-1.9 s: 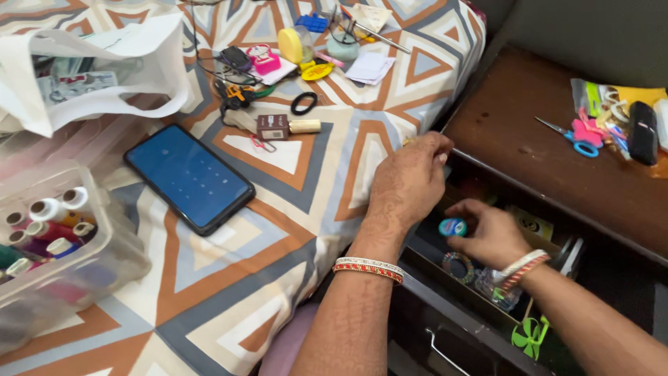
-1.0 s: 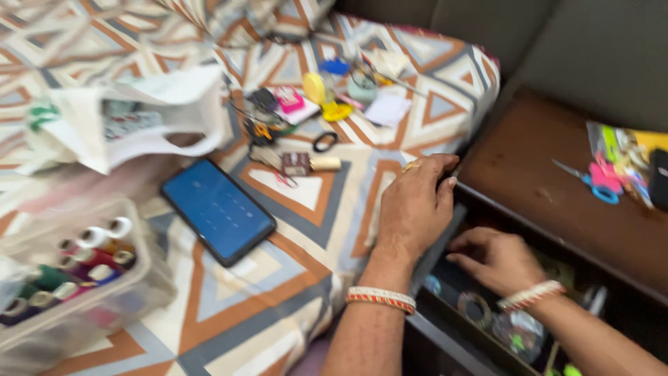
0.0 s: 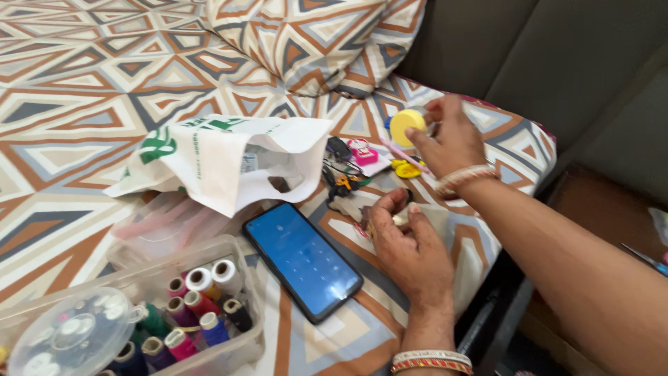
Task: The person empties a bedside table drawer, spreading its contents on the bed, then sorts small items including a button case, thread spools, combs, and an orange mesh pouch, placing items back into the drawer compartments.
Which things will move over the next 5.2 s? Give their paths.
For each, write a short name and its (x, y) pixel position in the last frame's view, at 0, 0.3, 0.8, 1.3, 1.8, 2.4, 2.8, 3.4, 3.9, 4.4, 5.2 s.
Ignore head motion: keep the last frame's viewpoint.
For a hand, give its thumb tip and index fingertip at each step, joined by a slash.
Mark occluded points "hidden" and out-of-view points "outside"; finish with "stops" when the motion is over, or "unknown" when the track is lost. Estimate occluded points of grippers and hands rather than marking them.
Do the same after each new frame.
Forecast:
small jar with yellow lid: (409, 127) (522, 274) (509, 346) (506, 330) (503, 328) (522, 332) stops
yellow oval keychain: (407, 169) (407, 169) (407, 169) (407, 169) (407, 169) (407, 169) (407, 169) (492, 158) outside hidden hidden
left hand: (414, 206)/(400, 190) (485, 223)/(484, 209) (553, 311)/(553, 300) (542, 304)/(541, 294) (539, 295)/(543, 287) (471, 221)/(457, 197) (461, 212)/(448, 190) (463, 213)/(453, 196) (512, 235)/(508, 219) (585, 329)/(584, 319) (562, 269)/(568, 256)
right hand: (411, 132)/(435, 111) (525, 283)/(547, 258) (510, 342)/(527, 337) (511, 330)/(508, 329) (519, 359)/(511, 330) (500, 199)/(502, 179) (422, 167)/(423, 158) (501, 111)/(493, 119) (548, 327)/(532, 337) (587, 331)/(594, 305) (554, 365)/(540, 331)

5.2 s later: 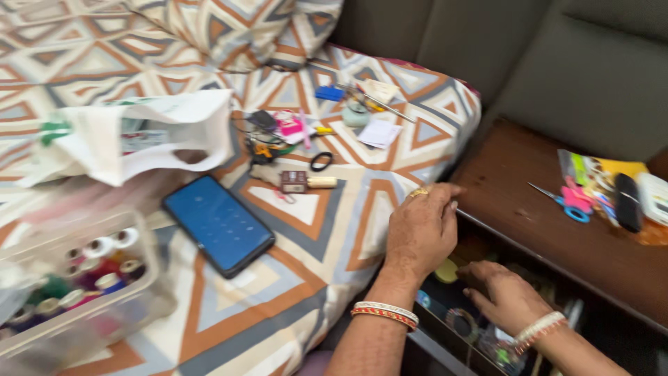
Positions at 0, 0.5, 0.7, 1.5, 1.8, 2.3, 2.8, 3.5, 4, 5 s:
eyeglasses: (357, 99) (357, 99) (357, 99) (372, 81) (379, 88) (442, 171) (482, 263) (465, 279) (475, 285) hidden
small orange and blue packet: hidden hidden hidden (396, 85) (408, 101) (464, 201) (503, 282) (504, 271) hidden hidden
left hand: (451, 204)/(456, 192) (364, 174)/(337, 158) (364, 172)/(339, 156) (362, 167)/(341, 153) (362, 165)/(342, 150) (429, 179)/(448, 182) (474, 241)/(488, 238) (445, 252)/(453, 251) (456, 256)/(464, 254) (476, 260)/(467, 252)
right hand: (471, 292)/(461, 266) (371, 171)/(374, 154) (361, 129)/(373, 97) (385, 92)/(396, 95) (406, 109)/(405, 110) (473, 209)/(456, 202) (528, 286)/(509, 276) (520, 269)/(509, 261) (491, 316)/(477, 309) (520, 264)/(534, 247)

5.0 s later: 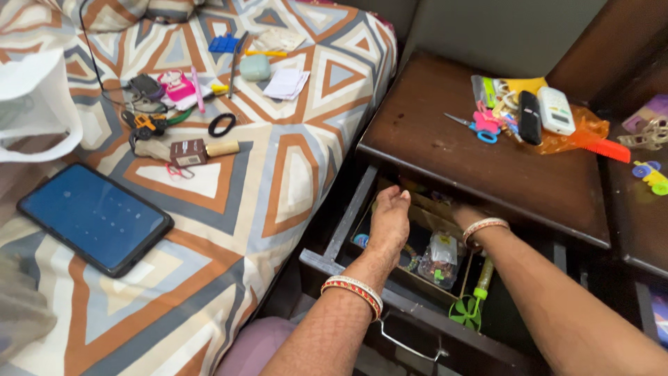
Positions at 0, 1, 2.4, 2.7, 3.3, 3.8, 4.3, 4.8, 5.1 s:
pink flower-shaped trinket: (485, 122) (477, 118) (435, 198) (405, 183) hidden hidden hidden hidden hidden
left hand: (405, 194)/(398, 189) (414, 199)/(420, 172) (390, 264)/(384, 255) (408, 242)/(394, 230) (400, 248)/(395, 238) (401, 243)/(396, 230) (405, 191)/(407, 178) (401, 196)/(410, 162) (402, 198)/(411, 168)
right hand: (447, 190)/(459, 173) (469, 134)/(487, 122) (437, 176)/(437, 177) (397, 170)/(405, 158) (397, 196)/(405, 179) (394, 195)/(399, 185) (405, 208)/(413, 200) (469, 174)/(480, 141) (458, 163)/(473, 127)

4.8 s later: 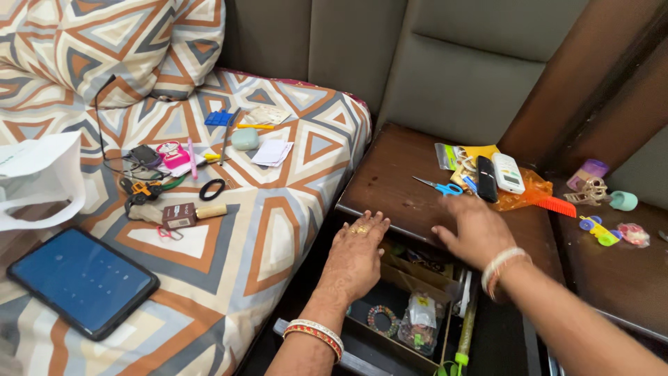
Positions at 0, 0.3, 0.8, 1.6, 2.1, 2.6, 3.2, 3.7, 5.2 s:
blue-handled scissors: (443, 187) (443, 187) (449, 220) (363, 360) outside (268, 374) (28, 352) outside outside
left hand: (376, 252)/(384, 220) (378, 255)/(385, 225) (378, 254)/(386, 236) (368, 245)/(372, 236) (369, 251)/(372, 242) (321, 214)/(319, 203) outside outside outside
right hand: (438, 230)/(445, 200) (429, 220)/(440, 187) (443, 232)/(447, 206) (361, 356)/(353, 355) outside (332, 267)/(324, 256) (90, 322)/(94, 296) (225, 247)/(216, 197) (202, 271)/(202, 250)

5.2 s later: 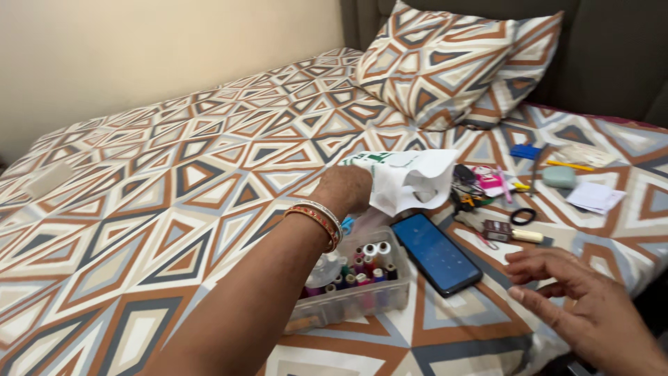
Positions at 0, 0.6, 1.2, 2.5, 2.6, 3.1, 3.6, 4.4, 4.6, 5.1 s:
orange toy tractor: (463, 202) hidden hidden outside outside outside hidden hidden hidden hidden
left hand: (364, 197)/(359, 190) (475, 197)/(472, 194) (469, 197)/(464, 185) outside outside outside outside outside outside (596, 282)/(586, 256)
right hand: (517, 293)/(516, 274) outside outside outside outside outside outside outside outside outside

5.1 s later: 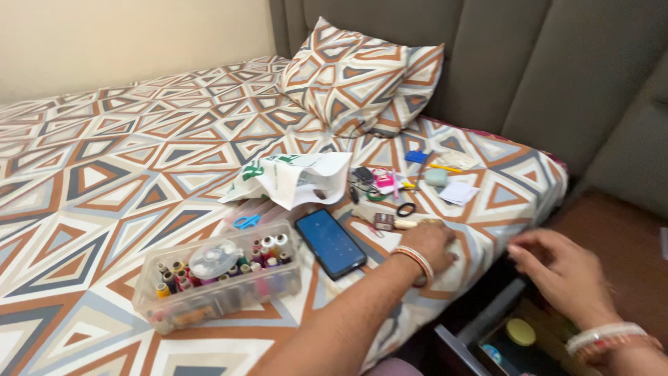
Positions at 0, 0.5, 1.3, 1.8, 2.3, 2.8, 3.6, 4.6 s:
pink and purple toy watches: (378, 180) (378, 180) (391, 161) (401, 148) (582, 345) outside outside (558, 332)
left hand: (456, 261)/(451, 241) (448, 246)/(451, 241) (443, 222)/(440, 214) (453, 228)/(458, 224) (481, 293)/(487, 287) outside (527, 348)/(530, 334) (523, 358)/(527, 343)
right hand: (516, 253)/(518, 246) (390, 179)/(398, 173) (359, 173)/(370, 169) (420, 166)/(410, 151) (596, 339)/(578, 339) outside outside/(571, 372) (558, 331)/(568, 344)

